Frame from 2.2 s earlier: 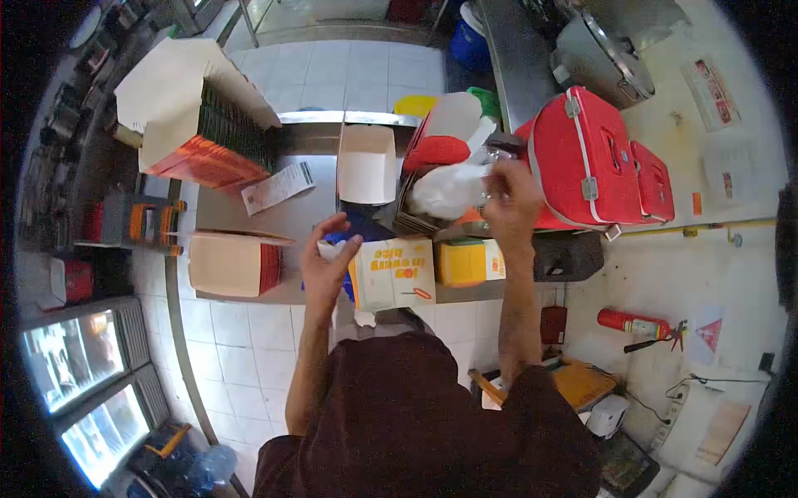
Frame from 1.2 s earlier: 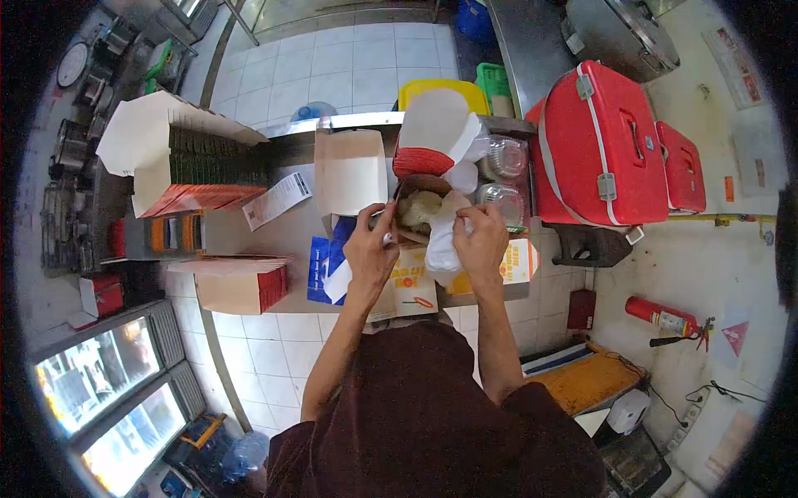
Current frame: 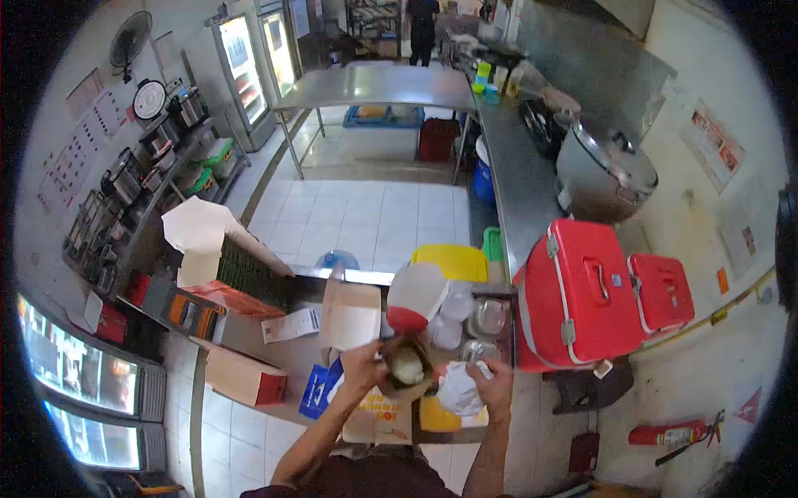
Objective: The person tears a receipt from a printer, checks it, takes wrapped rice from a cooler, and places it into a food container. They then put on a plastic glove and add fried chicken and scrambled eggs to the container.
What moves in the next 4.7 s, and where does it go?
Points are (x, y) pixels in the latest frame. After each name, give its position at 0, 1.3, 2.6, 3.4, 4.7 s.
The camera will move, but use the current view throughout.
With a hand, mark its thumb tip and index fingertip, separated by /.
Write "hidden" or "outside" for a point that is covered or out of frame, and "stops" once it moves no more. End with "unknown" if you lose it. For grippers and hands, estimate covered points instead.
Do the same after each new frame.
white paper rice wrapper: (460, 388) (441, 430) hidden hidden hidden
brown paper food container with rice: (407, 366) (359, 392) hidden hidden hidden
printed order receipt: (337, 391) (312, 333) hidden hidden hidden
left hand: (385, 358)/(386, 348) (328, 342)/(337, 341) unknown
right hand: (467, 367)/(477, 369) (443, 411)/(452, 394) unknown

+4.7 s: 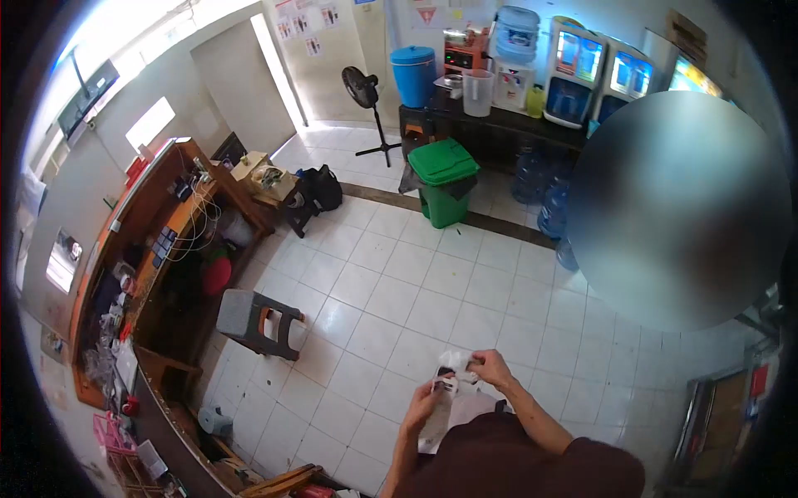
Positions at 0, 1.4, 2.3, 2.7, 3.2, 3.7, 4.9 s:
white paper rice wrapper: (456, 364) (411, 180) hidden hidden hidden hidden hidden
printed order receipt: (435, 417) (341, 148) (349, 148) (364, 177) (380, 261) (442, 457) (273, 409)
left hand: (442, 385)/(451, 383) (329, 148)/(329, 152) (338, 152)/(334, 154) (354, 179)/(345, 186) (381, 283)/(373, 302) (449, 480)/(441, 496) (261, 414)/(257, 405)
right hand: (466, 368)/(465, 357) (415, 178)/(411, 177) (355, 149)/(349, 155) (363, 174)/(368, 179) (371, 248)/(372, 254) (425, 423)/(420, 424) (284, 362)/(288, 360)

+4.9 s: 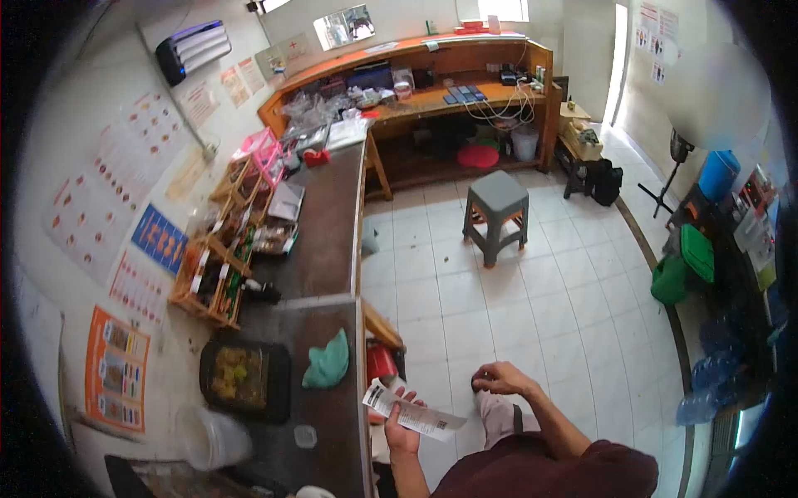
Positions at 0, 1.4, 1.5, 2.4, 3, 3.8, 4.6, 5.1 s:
printed order receipt: (413, 412) (374, 112) (368, 112) (365, 100) stops
left hand: (394, 404)/(400, 389) (369, 108)/(372, 112) (362, 108)/(364, 111) (359, 98)/(359, 105) stops
right hand: (476, 384)/(478, 380) (427, 117)/(431, 120) (417, 105)/(420, 108) (379, 89)/(380, 88) (376, 94)/(375, 97) stops

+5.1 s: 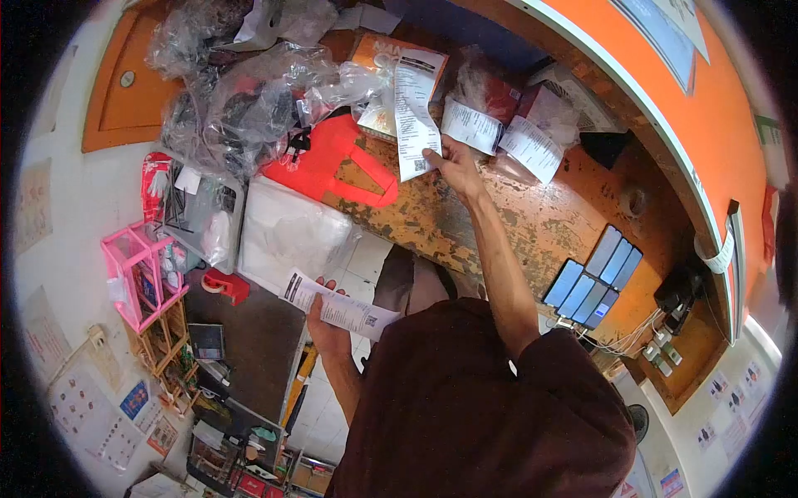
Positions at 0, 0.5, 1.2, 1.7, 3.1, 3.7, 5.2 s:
printed order receipt: (339, 308) (341, 305) (346, 294) (344, 296) (335, 298) (334, 305) (324, 272)
bagged red food box with receipt: (478, 110) (478, 110) (477, 104) (479, 120) (467, 145) (469, 105) (469, 105)
bagged pale food box with receipt: (536, 137) (536, 137) (536, 137) (536, 137) (536, 137) (536, 137) (601, 251)
left hand: (316, 296)/(319, 280) (317, 292)/(320, 277) (325, 281)/(328, 265) (321, 282)/(323, 266) (312, 286)/(313, 267) (316, 293)/(317, 275) (308, 261)/(313, 239)
right hand: (423, 153)/(423, 145) (425, 151)/(423, 143) (472, 120)/(486, 121) (511, 111)/(504, 109) (486, 76)/(473, 94) (543, 139)/(564, 140) (653, 196)/(637, 189)

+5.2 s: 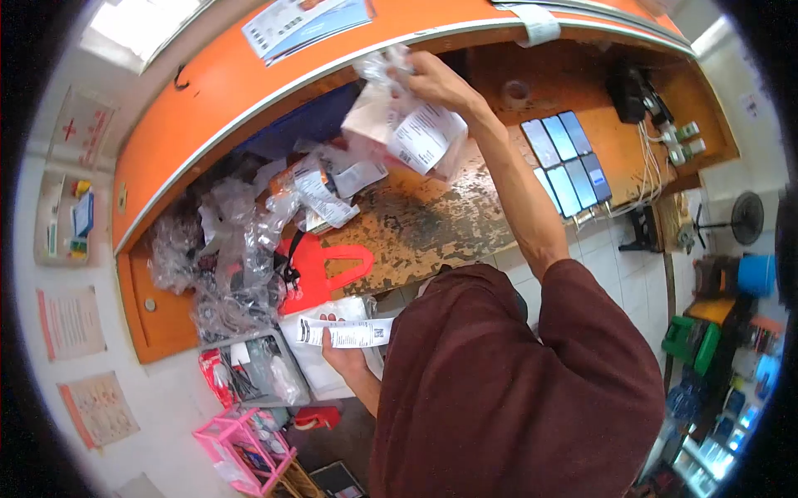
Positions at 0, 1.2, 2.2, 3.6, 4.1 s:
printed order receipt: (344, 332) (346, 341) (397, 328) outside outside
bagged pale food box with receipt: (405, 127) (428, 149) (347, 120) hidden hidden
left hand: (324, 329)/(322, 315) (323, 340)/(322, 328) (399, 342)/(391, 341) outside outside
right hand: (390, 75)/(396, 84) (421, 105)/(429, 114) (395, 308)/(377, 323) outside outside

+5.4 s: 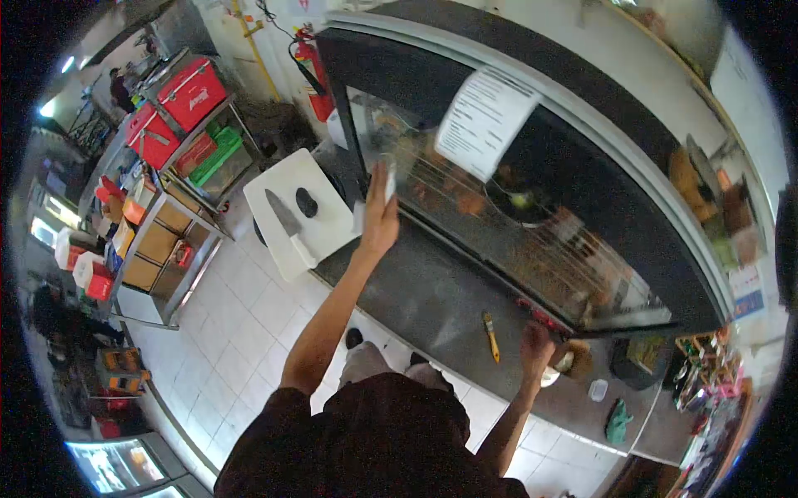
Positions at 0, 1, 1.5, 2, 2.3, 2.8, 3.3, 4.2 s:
printed order receipt: (388, 181) (235, 189) (208, 272) (217, 259) (211, 269) (245, 172) (317, 211) (299, 180)
clear plastic glove: hidden hidden hidden hidden (404, 87) (285, 108) (338, 170) (347, 219)
sliding glass door of food warmer: (430, 187) (467, 205) stops
left hand: (394, 194)/(384, 164) (232, 187)/(239, 187) (203, 269)/(209, 276) (214, 254)/(220, 261) (214, 245)/(220, 250) (250, 155)/(252, 141) (319, 188)/(320, 185) (301, 169)/(304, 171)
right hand: (529, 332)/(531, 326) (321, 153)/(322, 142) (415, 121)/(422, 121) (407, 102)/(416, 105) (397, 83)/(403, 85) (302, 104)/(302, 103) (354, 174)/(356, 180) (379, 203)/(378, 207)

